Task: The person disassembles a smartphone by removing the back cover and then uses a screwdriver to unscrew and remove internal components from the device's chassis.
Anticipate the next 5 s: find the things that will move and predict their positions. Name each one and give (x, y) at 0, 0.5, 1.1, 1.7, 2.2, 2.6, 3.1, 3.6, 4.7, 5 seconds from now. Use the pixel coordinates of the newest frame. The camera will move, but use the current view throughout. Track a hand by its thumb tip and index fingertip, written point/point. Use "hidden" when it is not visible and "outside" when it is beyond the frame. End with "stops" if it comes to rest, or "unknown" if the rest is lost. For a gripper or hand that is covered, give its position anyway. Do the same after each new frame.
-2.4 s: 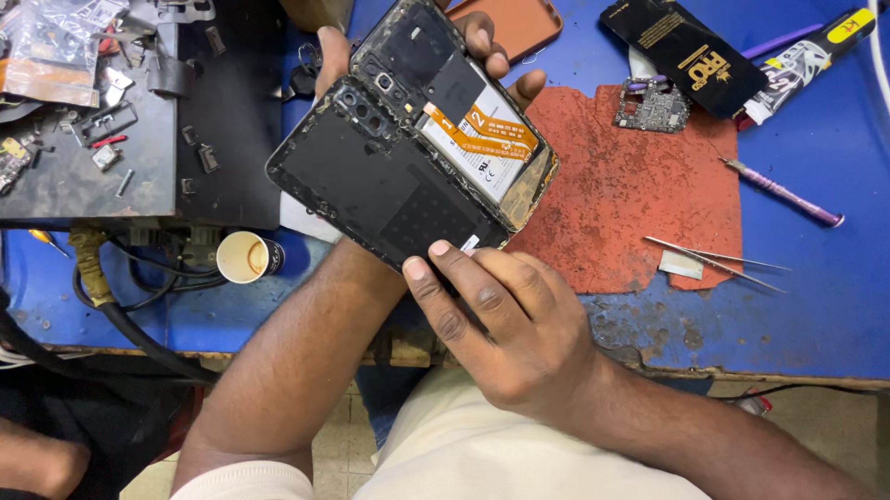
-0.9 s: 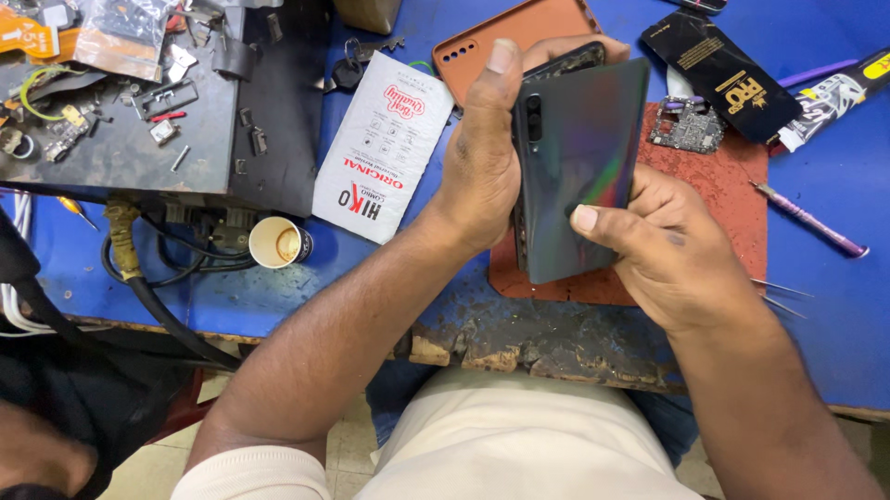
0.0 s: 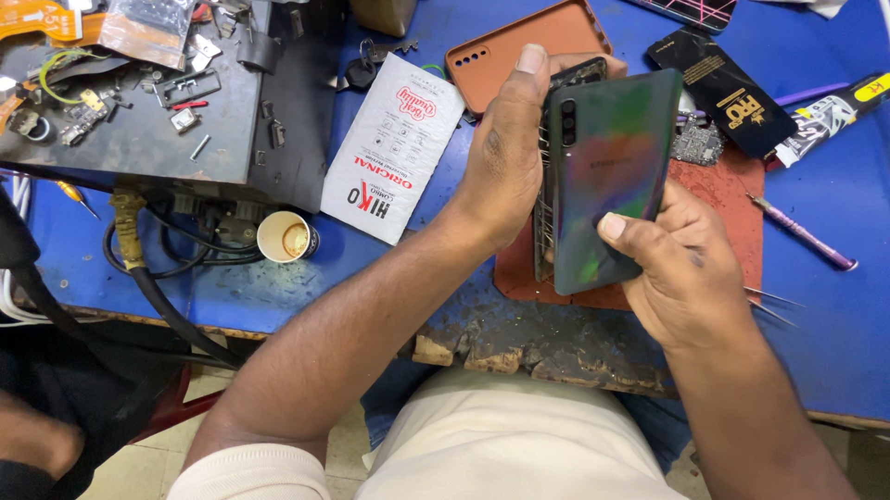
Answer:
opened smartphone chassis with battery: (552, 139) (537, 139) (547, 153) (538, 170) (538, 170) (538, 170) (479, 128) (578, 241) (607, 234) (602, 232)
dark phone back cover: (612, 178) (831, 154) (709, 247) (621, 244) (742, 133) (708, 112) stops
purple precision screwdriver: (802, 233) (802, 233) (802, 233) (802, 233) (802, 233) (802, 233) hidden hidden (843, 230) (764, 241)
left hand: (525, 53)/(612, 82) (464, 21)/(577, 29) (503, 40)/(522, 50) (525, 42)/(521, 57) (484, 6)/(498, 13) (554, 49)/(558, 17) (498, 212)/(494, 189) (457, 283)/(477, 259) (591, 276)/(629, 189) (578, 280)/(607, 205)
right hand: (614, 222)/(597, 182) (819, 207)/(832, 196) (706, 248)/(706, 252) (663, 232)/(626, 220) (797, 189)/(774, 150) (595, 204)/(598, 149) (549, 197)/(533, 85) (698, 256)/(707, 214) (859, 240)/outside (799, 244)/(832, 224)

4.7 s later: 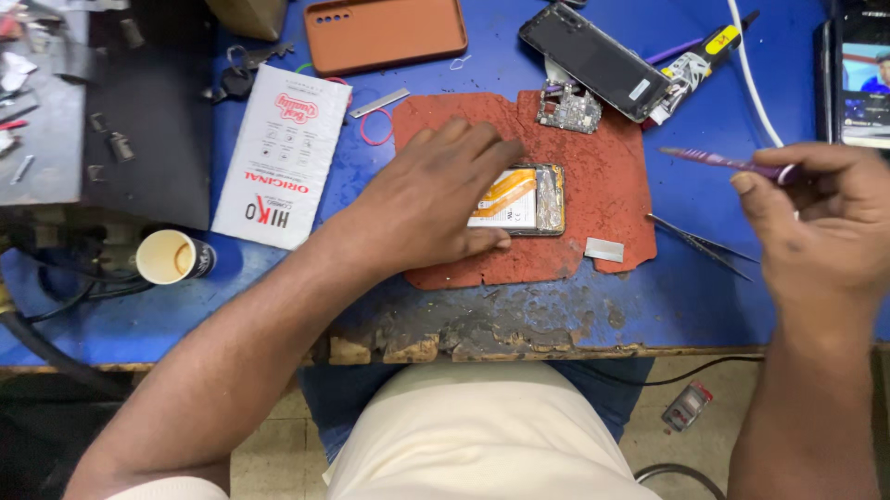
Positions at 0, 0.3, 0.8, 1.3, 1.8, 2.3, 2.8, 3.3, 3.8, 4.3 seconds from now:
opened smartphone chassis with battery: (503, 200) (502, 198) (495, 186) (493, 188) (493, 181) (517, 184) (521, 192) stops
purple precision screwdriver: (726, 162) (649, 173) (611, 187) (606, 194) (614, 195) (621, 201) (619, 195) (612, 189) (610, 188) (605, 191)
left hand: (502, 244)/(522, 148) (491, 250)/(508, 168) (486, 249)/(499, 163) (480, 245)/(498, 173) (478, 242)/(498, 199) (510, 194)/(516, 171) (506, 197)/(517, 169) (511, 196)/(518, 171) (512, 193)/(520, 169) (507, 199)/(518, 173)
right hand: (742, 170)/(773, 154) (687, 182)/(715, 158) (624, 214)/(665, 186) (613, 220)/(661, 193) (623, 218)/(672, 190) (626, 220)/(679, 194) (618, 220)/(664, 192) (611, 222)/(649, 187) (608, 222)/(643, 186) (608, 224)/(641, 190)

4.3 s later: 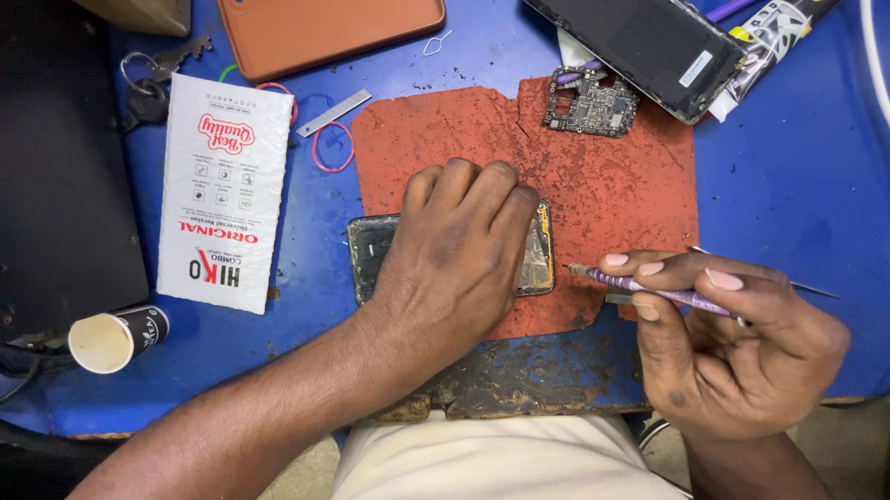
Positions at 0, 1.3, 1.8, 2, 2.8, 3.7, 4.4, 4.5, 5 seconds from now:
opened smartphone chassis with battery: (531, 254) (535, 254) (510, 248) (496, 241) (508, 245) stops
purple precision screwdriver: (656, 289) (657, 288) (637, 214) (587, 199) (547, 194) (554, 196) (543, 188) (546, 191) (575, 188)
left hand: (511, 237)/(528, 199) (524, 234)/(521, 206) (504, 229)/(503, 191) (507, 279)/(506, 191) (508, 299)/(483, 202) (512, 298)/(487, 199) stops
right hand: (650, 290)/(711, 262) (643, 289)/(713, 259) (619, 239)/(628, 195) (570, 219)/(572, 198) (551, 220)/(549, 183) (563, 217)/(560, 179) (576, 215)/(590, 214) (582, 220)/(600, 220) (572, 205)/(561, 168)

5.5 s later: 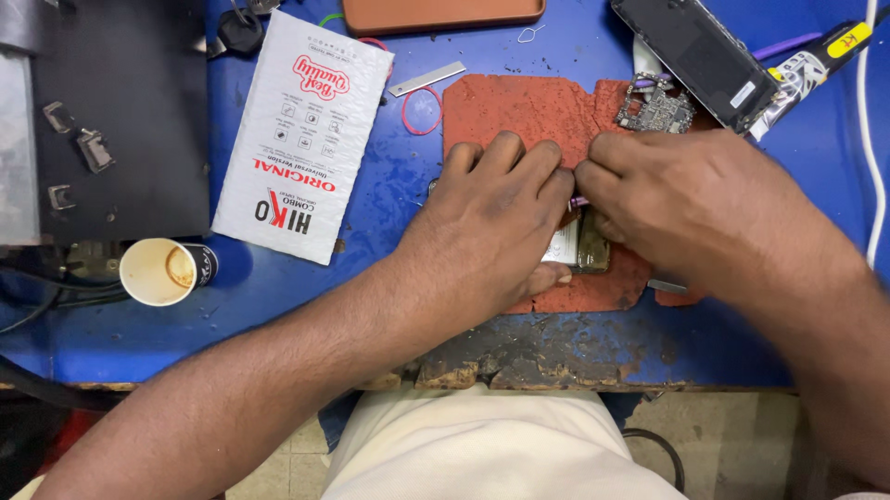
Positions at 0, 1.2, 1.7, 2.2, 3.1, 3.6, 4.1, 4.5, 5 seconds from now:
opened smartphone chassis with battery: (565, 242) (564, 236) (564, 233) (576, 236) (575, 237) (560, 231) (442, 210) stops
purple precision screwdriver: (578, 201) (592, 181) (712, 142) (655, 314) (657, 324) (656, 322) (650, 326) (625, 314) (620, 314)
brownish piece of tape: (592, 243) (592, 243) (592, 243) (592, 243) (592, 243) (600, 227) (592, 239) stops
left hand: (556, 287)/(545, 204) (558, 288)/(546, 198) (563, 288)/(551, 193) (577, 201)/(578, 173) (577, 194)/(572, 161) (600, 184)/(588, 158) (582, 182)/(578, 168) (599, 203)/(598, 169) (596, 209)/(595, 190)
right hand: (623, 219)/(610, 191) (600, 211)/(616, 169) (684, 166)/(688, 148) (644, 280)/(646, 271) (633, 272)/(638, 265) (634, 269)/(634, 261) (615, 274)/(617, 259) (606, 282)/(604, 270) (603, 283)/(599, 269)

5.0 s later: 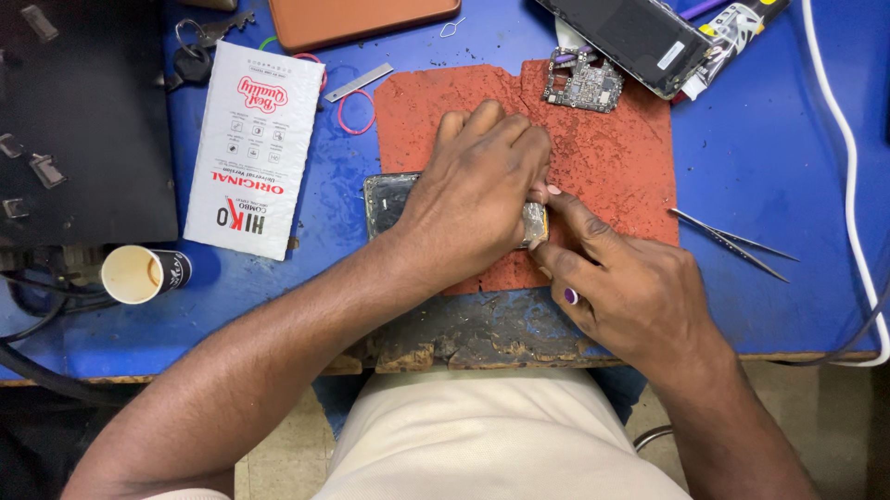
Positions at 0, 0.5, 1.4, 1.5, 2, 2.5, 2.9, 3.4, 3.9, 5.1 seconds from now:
opened smartphone chassis with battery: (392, 203) (392, 200) (507, 219) (504, 218) (508, 218) (519, 212) (521, 209) (522, 212) (515, 210) (459, 207)
purple precision screwdriver: (572, 296) (580, 284) (589, 261) (596, 277) (667, 321) outside outside outside (823, 146) (598, 241)
brownish piece of tape: (534, 224) (533, 223) (524, 235) (526, 247) (560, 293) (753, 196) (775, 148) (791, 126) (752, 118) (752, 118)
small rectangular silver magnet: hidden hidden hidden hidden hidden (786, 277) (830, 242) (778, 217) (723, 190) hidden
left hand: (539, 196)/(532, 177) (536, 189)/(533, 181) (496, 259)/(511, 174) (498, 258)/(514, 172) (495, 258)/(514, 169) (509, 261)/(533, 164) (509, 259)/(536, 161) (511, 265)/(538, 164) (521, 260)/(537, 164) (444, 115)/(455, 104)
right hand: (557, 268)/(547, 253) (559, 263)/(548, 242) (558, 244)/(552, 225) (560, 254)/(554, 238) (597, 290)/(599, 276) (793, 188)/(817, 176) (809, 139)/(827, 131) (834, 117)/(889, 88) outside/(855, 138) (576, 251)/(622, 208)

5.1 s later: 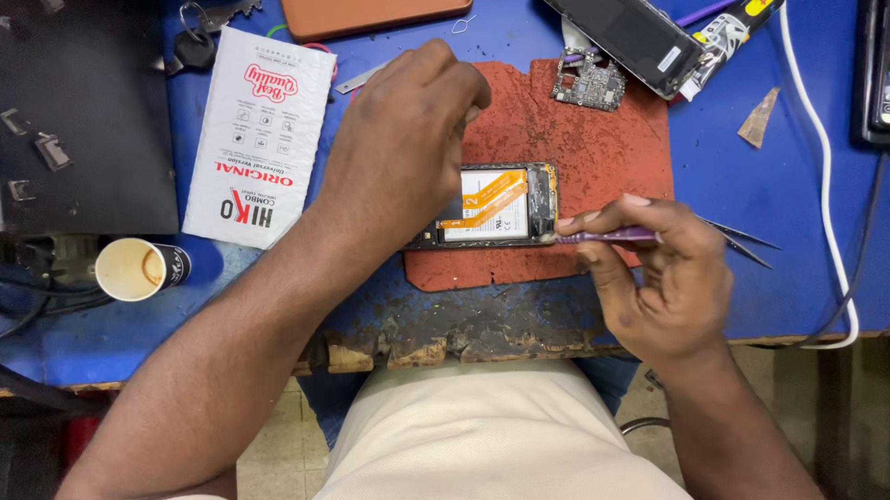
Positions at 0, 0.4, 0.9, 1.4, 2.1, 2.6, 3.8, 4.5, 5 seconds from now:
opened smartphone chassis with battery: (476, 206) (518, 211) (535, 205) (535, 194) (533, 206) (533, 205) (539, 202) (416, 200) (416, 195)
purple precision screwdriver: (612, 236) (564, 242) (551, 236) (549, 234) (560, 229) (552, 234) (602, 234) (592, 237) (592, 235)
left hand: (461, 115)/(473, 104) (512, 181)/(526, 167) (508, 225)/(519, 210) (507, 223)/(527, 210) (501, 219)/(519, 213) (499, 224)/(515, 218) (512, 232)/(527, 220) (537, 241)/(525, 222) (547, 237)/(528, 223)
right hand: (588, 247)/(638, 203) (553, 257)/(584, 226) (577, 239)/(556, 240) (575, 232)/(553, 218) (568, 215)/(564, 196) (571, 222)/(565, 207) (592, 225)/(612, 197) (589, 224)/(604, 197) (576, 233)/(581, 218)

